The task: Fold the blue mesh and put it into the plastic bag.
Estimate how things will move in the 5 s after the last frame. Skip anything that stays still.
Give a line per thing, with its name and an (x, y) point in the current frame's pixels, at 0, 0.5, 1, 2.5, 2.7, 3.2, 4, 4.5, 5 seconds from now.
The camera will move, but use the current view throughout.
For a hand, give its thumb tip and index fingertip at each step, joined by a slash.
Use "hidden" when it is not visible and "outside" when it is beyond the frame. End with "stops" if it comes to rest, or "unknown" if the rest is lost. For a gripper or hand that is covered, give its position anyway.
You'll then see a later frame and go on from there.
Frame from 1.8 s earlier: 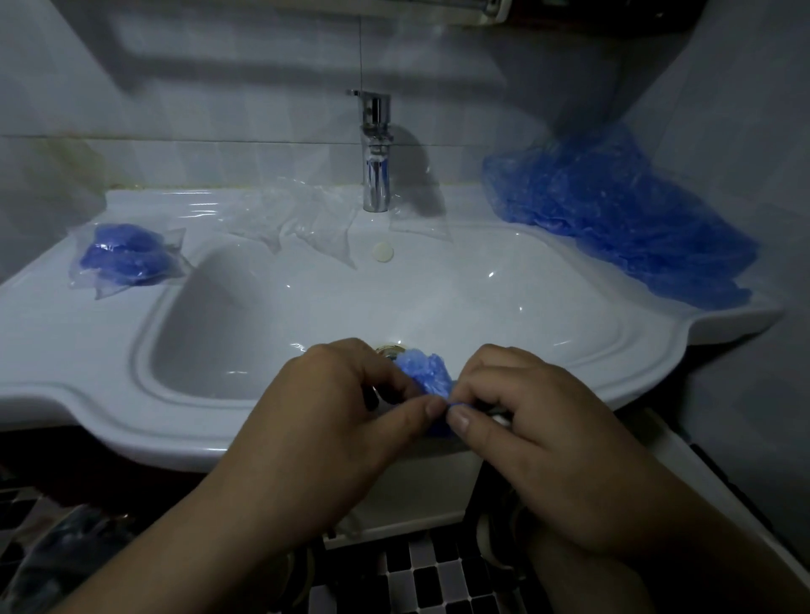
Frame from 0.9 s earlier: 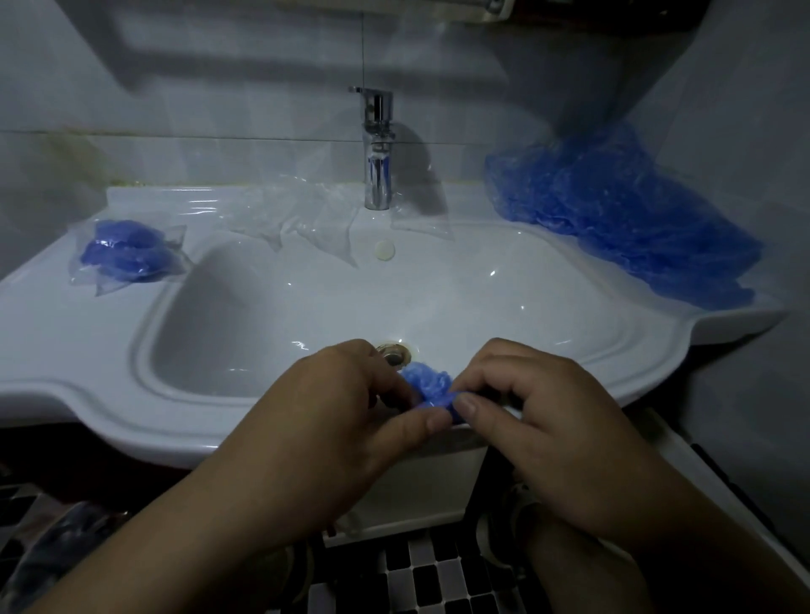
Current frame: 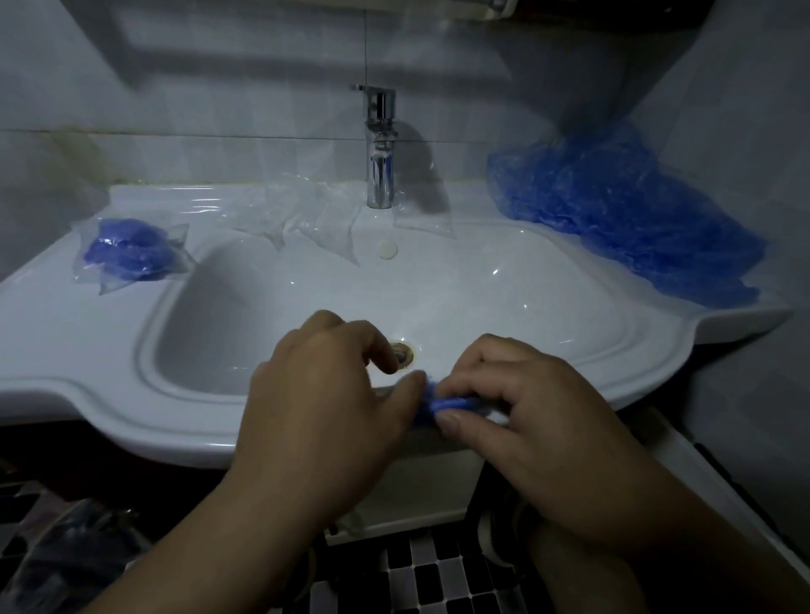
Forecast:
blue plastic mesh: (440, 403) (434, 396) (433, 375) (567, 258) (578, 309) (500, 322) (480, 322) (447, 320) hidden
clear plastic bag: (424, 213) (424, 213) (424, 213) (467, 206) (455, 230) (429, 290) (425, 308) (437, 313) (456, 328)
left hand: (434, 362)/(405, 375) (428, 362)/(412, 376) (447, 379)/(427, 378) (452, 209)/(450, 182) (392, 197)/(379, 187) (341, 269)/(325, 269) (455, 376)/(442, 248) (470, 362)/(452, 260) (468, 347)/(460, 277)
right hand: (430, 409)/(425, 406) (427, 376)/(423, 374) (418, 372)/(419, 375) (558, 257)/(547, 227) (573, 306)/(549, 299) (491, 296)/(479, 308) (478, 295)/(453, 305) (425, 323)/(433, 292) (453, 368)/(390, 349)

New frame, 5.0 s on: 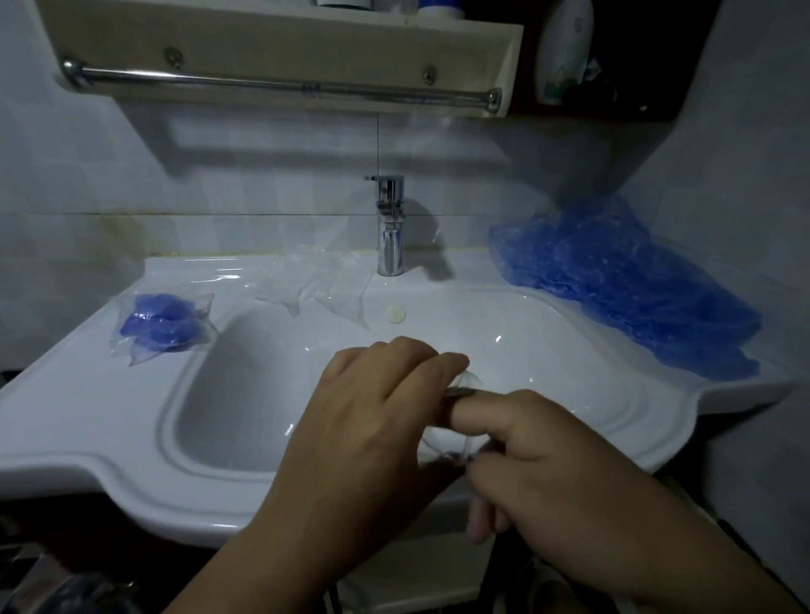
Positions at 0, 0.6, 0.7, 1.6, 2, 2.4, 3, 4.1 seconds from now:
clear plastic bag: (453, 424) (452, 416) (470, 409) (193, 362) (56, 392) (115, 399) stops
blue plastic mesh: hidden hidden hidden hidden hidden hidden (607, 283) (478, 400)
left hand: (469, 432)/(460, 363) (434, 468)/(470, 359) (441, 467)/(479, 375) (231, 386)/(254, 331) (120, 375)/(143, 321) (276, 378)/(222, 263) (493, 381)/(484, 314) (437, 385)/(433, 365)
right hand: (454, 455)/(395, 436) (464, 491)/(387, 429) (431, 499)/(382, 432) (462, 410)/(436, 377) (277, 424)/(267, 346) (387, 386)/(379, 330) (608, 306)/(602, 288) (546, 348)/(521, 306)

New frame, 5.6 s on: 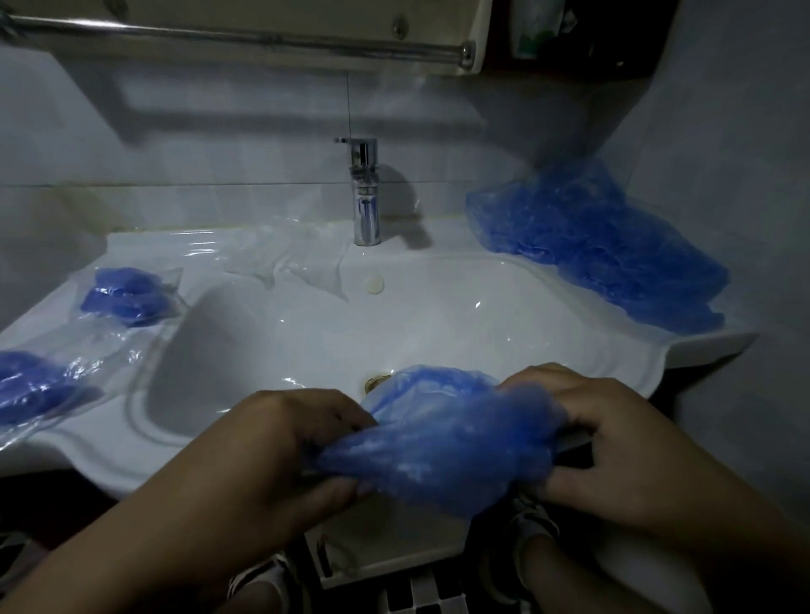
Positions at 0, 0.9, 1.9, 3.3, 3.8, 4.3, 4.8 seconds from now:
blue plastic mesh: (440, 437) (416, 420) (519, 396) (449, 419) (425, 421) (438, 418) (449, 419)
left hand: (385, 481)/(386, 469) (353, 387)/(332, 325) (429, 518)/(406, 462) (388, 438)/(386, 419) (379, 409)/(357, 358) (407, 396)/(394, 363) (473, 481)/(443, 370)
right hand: (514, 477)/(486, 432) (495, 369)/(490, 339) (387, 415)/(388, 403) (509, 434)/(487, 408) (500, 360)/(485, 343) (490, 361)/(478, 351) (492, 353)/(471, 326)

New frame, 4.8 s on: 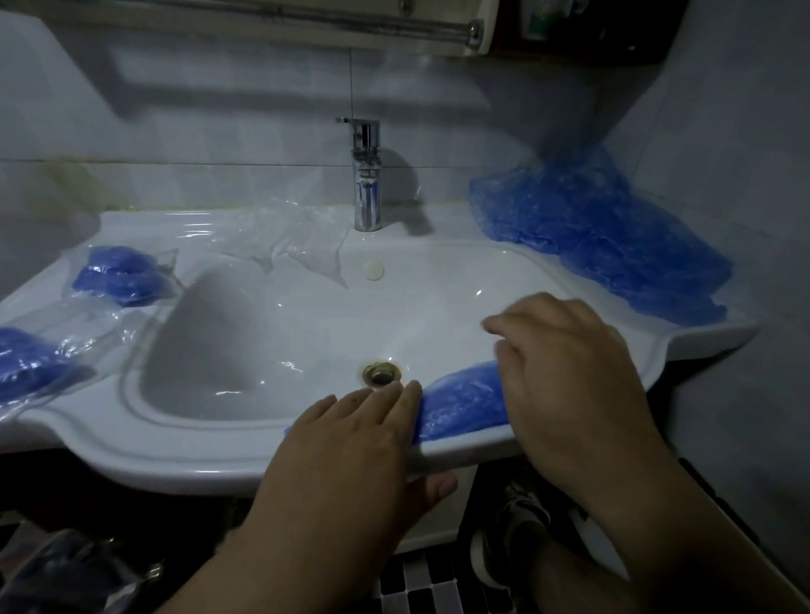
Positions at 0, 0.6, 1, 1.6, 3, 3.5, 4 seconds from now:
blue plastic mesh: (449, 405) (429, 419) (445, 425) (448, 417) (462, 402) (419, 417) (442, 411)
left hand: (472, 467)/(444, 356) (430, 465)/(410, 381) (438, 500)/(434, 409) (421, 456)/(419, 437) (435, 519)/(471, 392) (412, 529)/(414, 392) (400, 436)/(426, 411)
right hand: (494, 339)/(474, 312) (436, 458)/(434, 362) (456, 457)/(449, 343) (475, 446)/(465, 425) (482, 368)/(448, 348) (470, 448)/(421, 376) (388, 440)/(335, 385)

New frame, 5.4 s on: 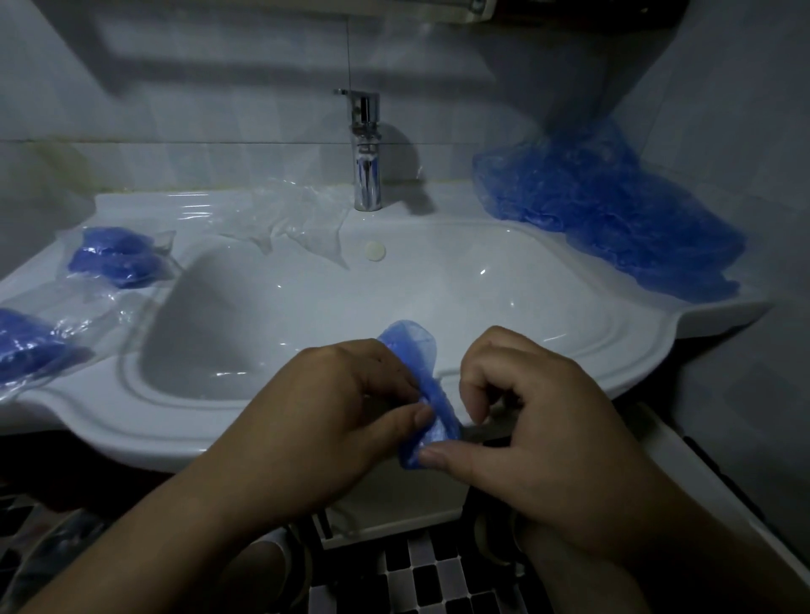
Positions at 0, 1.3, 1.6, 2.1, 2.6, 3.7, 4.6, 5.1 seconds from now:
blue plastic mesh: (421, 392) (425, 374) (426, 378) (425, 374) (419, 386) (413, 392) (424, 396) (421, 396)
left hand: (433, 411)/(429, 415) (421, 402)/(425, 397) (419, 358)/(433, 365) (424, 394)/(436, 400) (415, 383)/(416, 385) (403, 380)/(398, 397) (420, 368)/(402, 394) (403, 376)/(405, 398)
right hand: (419, 464)/(479, 428) (436, 418)/(434, 422) (431, 397)/(432, 390) (422, 434)/(425, 402) (425, 389)/(435, 387) (426, 384)/(427, 395) (430, 386)/(407, 380) (390, 408)/(382, 376)

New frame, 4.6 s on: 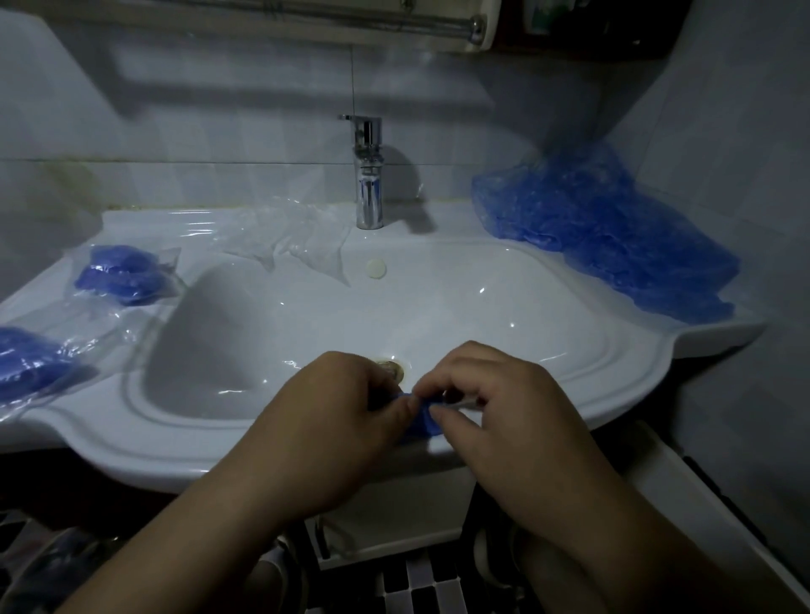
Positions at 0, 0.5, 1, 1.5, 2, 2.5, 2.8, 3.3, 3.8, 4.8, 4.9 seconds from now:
blue plastic mesh: (28, 363) (28, 363) (28, 363) (86, 349) (152, 332) (276, 367) (277, 376) (272, 371) (214, 338) hidden hidden
clear plastic bag: (66, 346) (66, 346) (66, 346) (32, 324) (178, 310) (291, 354) (294, 359) (292, 355) (223, 325) (99, 306) (99, 306)
blue plastic mesh: (424, 418) (421, 418) (399, 380) (332, 331) (341, 311) (352, 347) (328, 351) (306, 355) (241, 325) hidden hidden
left hand: (420, 390)/(402, 415) (403, 397)/(406, 420) (403, 396)/(389, 392) (105, 313)/(54, 281) (219, 377)/(204, 287) (336, 420)/(331, 323) (346, 408)/(340, 322) (359, 385)/(368, 319) (296, 358)/(296, 301) (446, 294)/(420, 194) (473, 279)/(448, 188)
right hand: (430, 407)/(408, 401) (391, 430)/(383, 398) (397, 394)/(388, 379) (333, 332)/(329, 331) (342, 321)/(339, 300) (362, 353)/(352, 335) (363, 361)/(352, 340) (371, 418)/(281, 360) (367, 379)/(294, 321) (488, 300)/(497, 249) (533, 285)/(542, 242)

